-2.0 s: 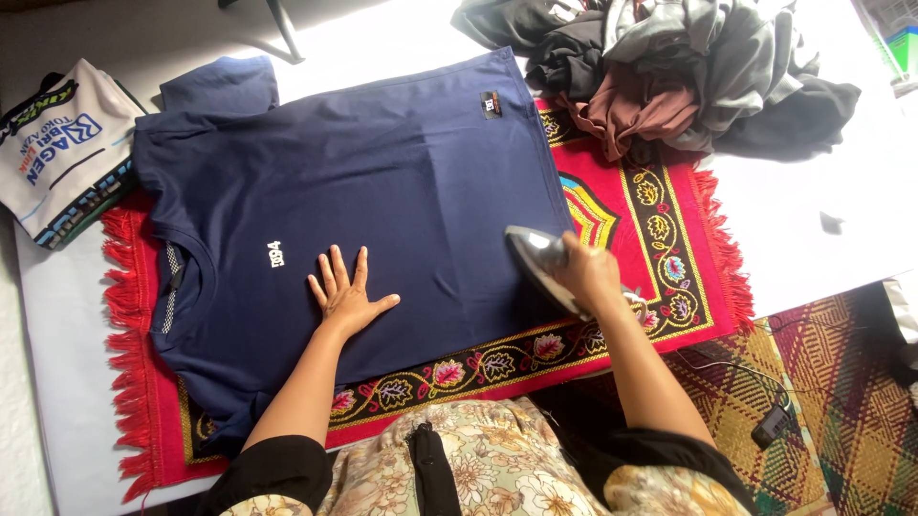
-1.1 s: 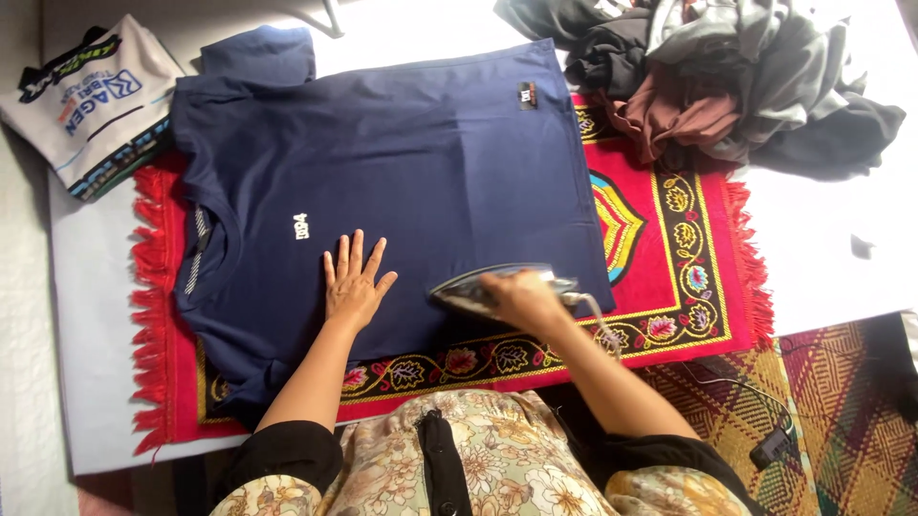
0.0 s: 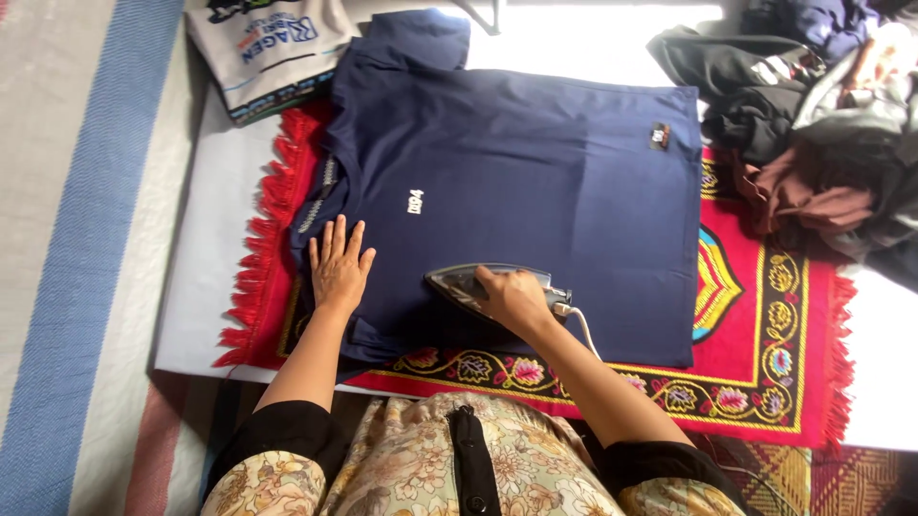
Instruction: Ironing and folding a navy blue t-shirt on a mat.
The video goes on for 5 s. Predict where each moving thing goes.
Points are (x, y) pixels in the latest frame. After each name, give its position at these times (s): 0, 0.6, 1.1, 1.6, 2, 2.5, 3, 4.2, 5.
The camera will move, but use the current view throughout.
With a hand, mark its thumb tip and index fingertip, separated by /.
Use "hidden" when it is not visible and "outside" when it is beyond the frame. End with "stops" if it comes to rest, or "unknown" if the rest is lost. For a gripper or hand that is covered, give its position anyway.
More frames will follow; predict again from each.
clothes iron: (488, 291) (446, 264) (420, 249) (425, 287) (503, 303) (482, 305) (607, 286) (675, 257) (648, 211)
navy blue t-shirt: (505, 218) (510, 226) (521, 223) (514, 219) (489, 207) (478, 198) stops
left hand: (374, 252)/(360, 221) (312, 226)/(306, 236) (334, 293)/(328, 287) (324, 284)/(319, 281) (303, 270)/(293, 266) (424, 260)/(405, 225) (422, 259)/(402, 225) (462, 259)/(433, 216) (475, 280)/(437, 219)
right hand: (479, 299)/(484, 277) (432, 267)/(441, 247) (406, 251)/(412, 231) (415, 299)/(409, 281) (492, 316)/(495, 295) (469, 310)/(472, 296) (603, 280)/(627, 271) (677, 240)/(703, 228) (649, 196)/(673, 188)

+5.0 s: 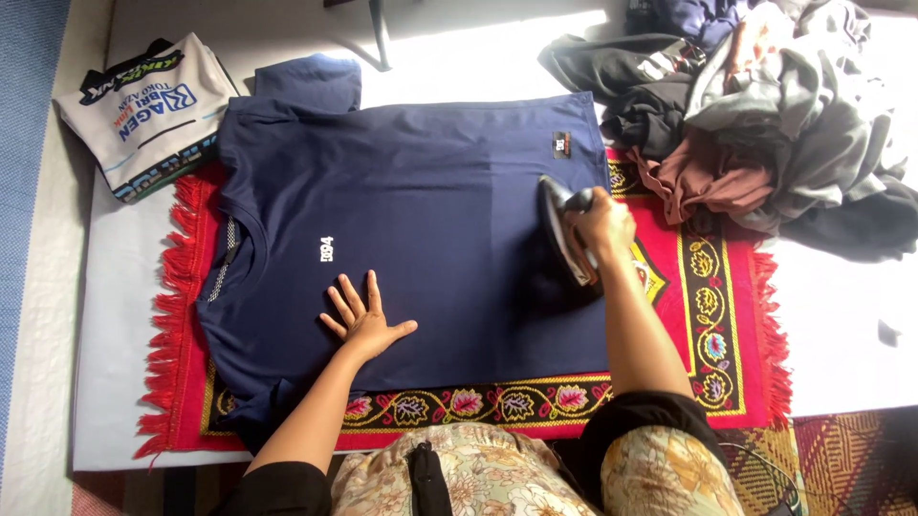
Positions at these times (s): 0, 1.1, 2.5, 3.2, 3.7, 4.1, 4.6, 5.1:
clothes iron: (569, 229) (459, 242) (565, 204) (560, 294) (581, 283) (563, 312) (557, 307) (537, 315)
left hand: (416, 326)/(367, 270) (339, 296)/(285, 259) (342, 300)/(288, 260) (341, 296)/(287, 254) stops
right hand: (566, 216)/(588, 203) (449, 236)/(461, 215) (564, 192)/(588, 181) (557, 285)/(576, 277) (582, 272)/(600, 260) (561, 307)/(581, 300) (562, 295)/(579, 289) (538, 308)/(553, 299)

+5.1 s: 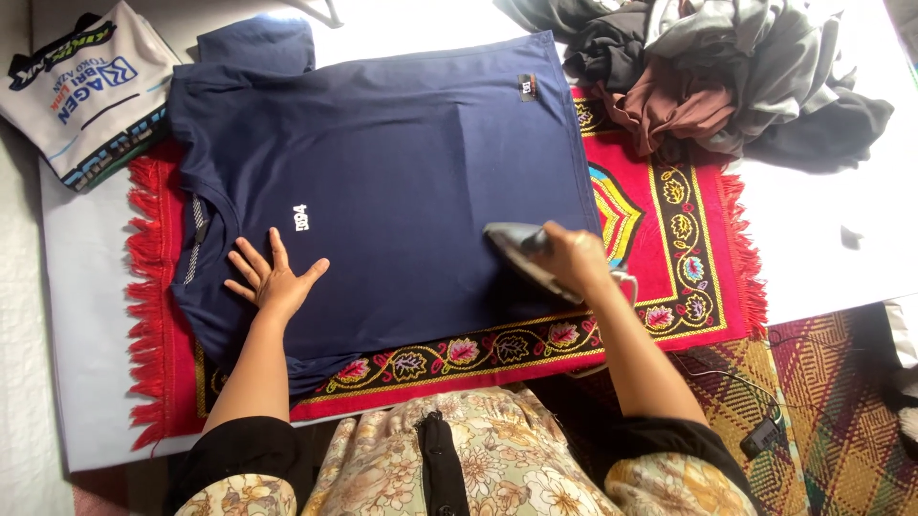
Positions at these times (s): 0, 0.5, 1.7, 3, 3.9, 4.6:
clothes iron: (532, 258) (488, 265) (539, 226) (343, 227) (479, 173) (509, 182)
left hand: (329, 262)/(270, 229) (290, 290)/(265, 262) (277, 290)/(250, 265) (253, 285)/(210, 261) (247, 282)/(208, 259) (259, 283)/(226, 262)
right hand: (532, 252)/(546, 240) (487, 267)/(495, 254) (535, 218)/(555, 203) (330, 226)/(332, 200) (470, 161)/(490, 141) (503, 172)/(523, 155)

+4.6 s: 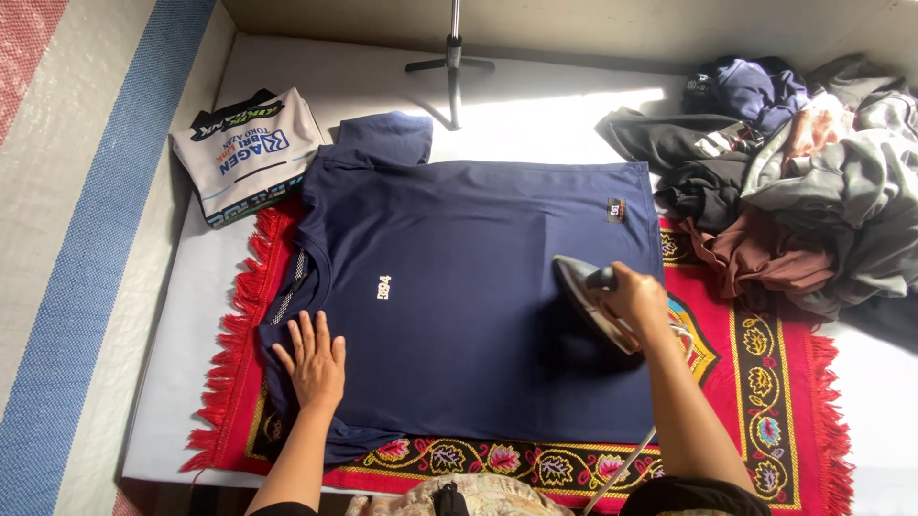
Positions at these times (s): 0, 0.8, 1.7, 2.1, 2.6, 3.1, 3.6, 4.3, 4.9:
clothes iron: (598, 300) (400, 320) (600, 280) (597, 305) (628, 331) (637, 285) (553, 341) (412, 315) (413, 312)
left hand: (338, 340)/(316, 313) (337, 338)/(318, 314) (333, 341)/(314, 315) (334, 340)/(314, 315) (334, 339)/(315, 315) (331, 341)/(312, 315) (330, 340)/(310, 315) (320, 313)/(314, 300) (322, 239)/(307, 240)
right hand: (593, 290)/(617, 277) (384, 312)/(385, 300) (594, 266)/(619, 257) (596, 291)/(618, 283) (625, 318)/(649, 313) (637, 273)/(662, 265) (543, 337)/(563, 323) (396, 306)/(408, 288) (403, 301)/(419, 281)

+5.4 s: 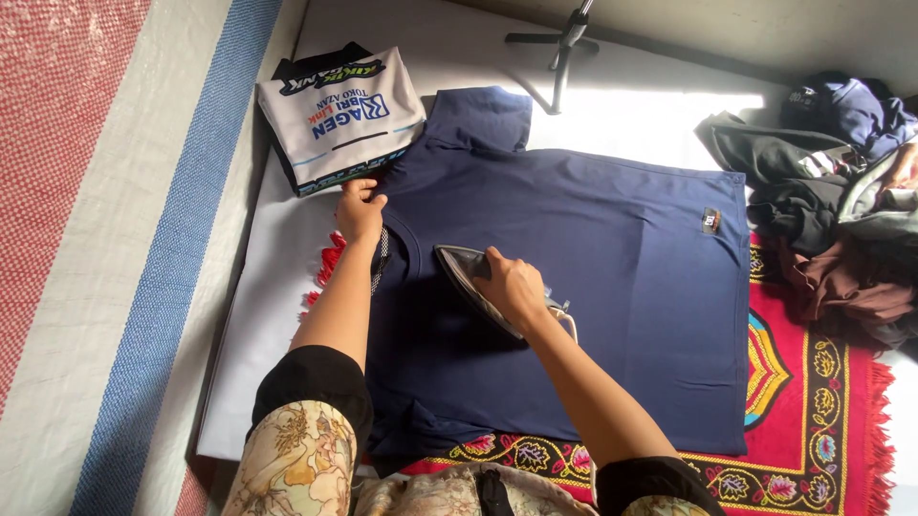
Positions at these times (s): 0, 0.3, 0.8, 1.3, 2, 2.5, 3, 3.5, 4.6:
clothes iron: (483, 290) (459, 257) (540, 248) (630, 273) (613, 313) (722, 364) (723, 352) (690, 301) (734, 286)
navy blue t-shirt: (546, 287) (549, 286) (550, 286) (549, 287) (560, 268) stops
left hand: (386, 198)/(373, 185) (380, 197)/(369, 186) (376, 198)/(365, 190) (376, 199)/(366, 192) (532, 288)/(524, 253) (530, 292)/(522, 258) (523, 303)/(511, 272) stops
right hand: (475, 277)/(489, 261) (448, 246)/(464, 225) (543, 233)/(564, 223) (633, 262)/(656, 257) (615, 302)/(636, 298) (731, 354)/(747, 353) (728, 344)/(750, 334) (689, 286)/(709, 281) (737, 270)/(765, 267)

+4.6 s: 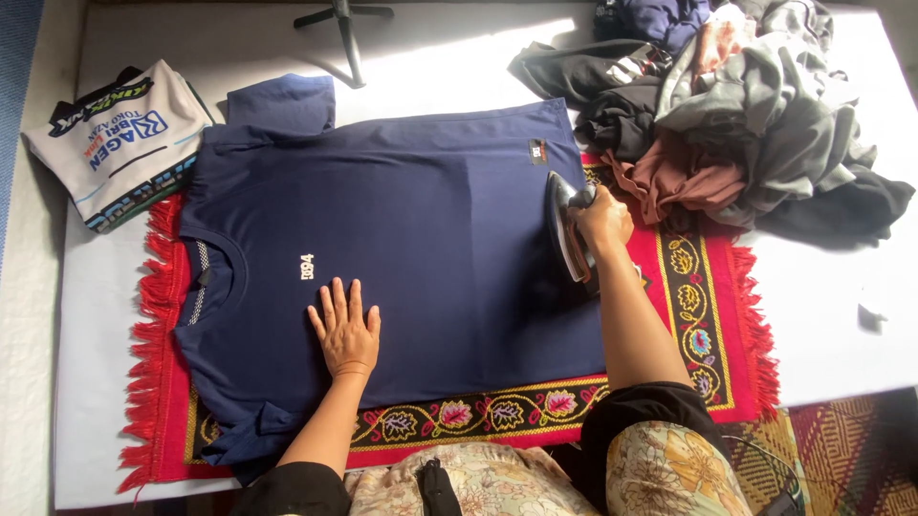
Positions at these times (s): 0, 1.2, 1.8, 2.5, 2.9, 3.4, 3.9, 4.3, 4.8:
clothes iron: (572, 226) (380, 341) (403, 344) (580, 306) (592, 295) (593, 315) (598, 307) (598, 297) (580, 240)
left hand: (374, 307)/(354, 281) (270, 360)/(252, 334) (256, 363)/(235, 337) (345, 329)/(333, 303) (419, 334)/(405, 301) (415, 335)/(402, 302) (413, 335)/(400, 302) stops
right hand: (570, 210)/(594, 200) (365, 346)/(374, 326) (393, 350)/(396, 332) (576, 294)/(597, 283) (593, 284)/(612, 273) (591, 305)/(613, 295) (597, 298)/(613, 284) (595, 286)/(610, 271) (577, 228)/(593, 209)

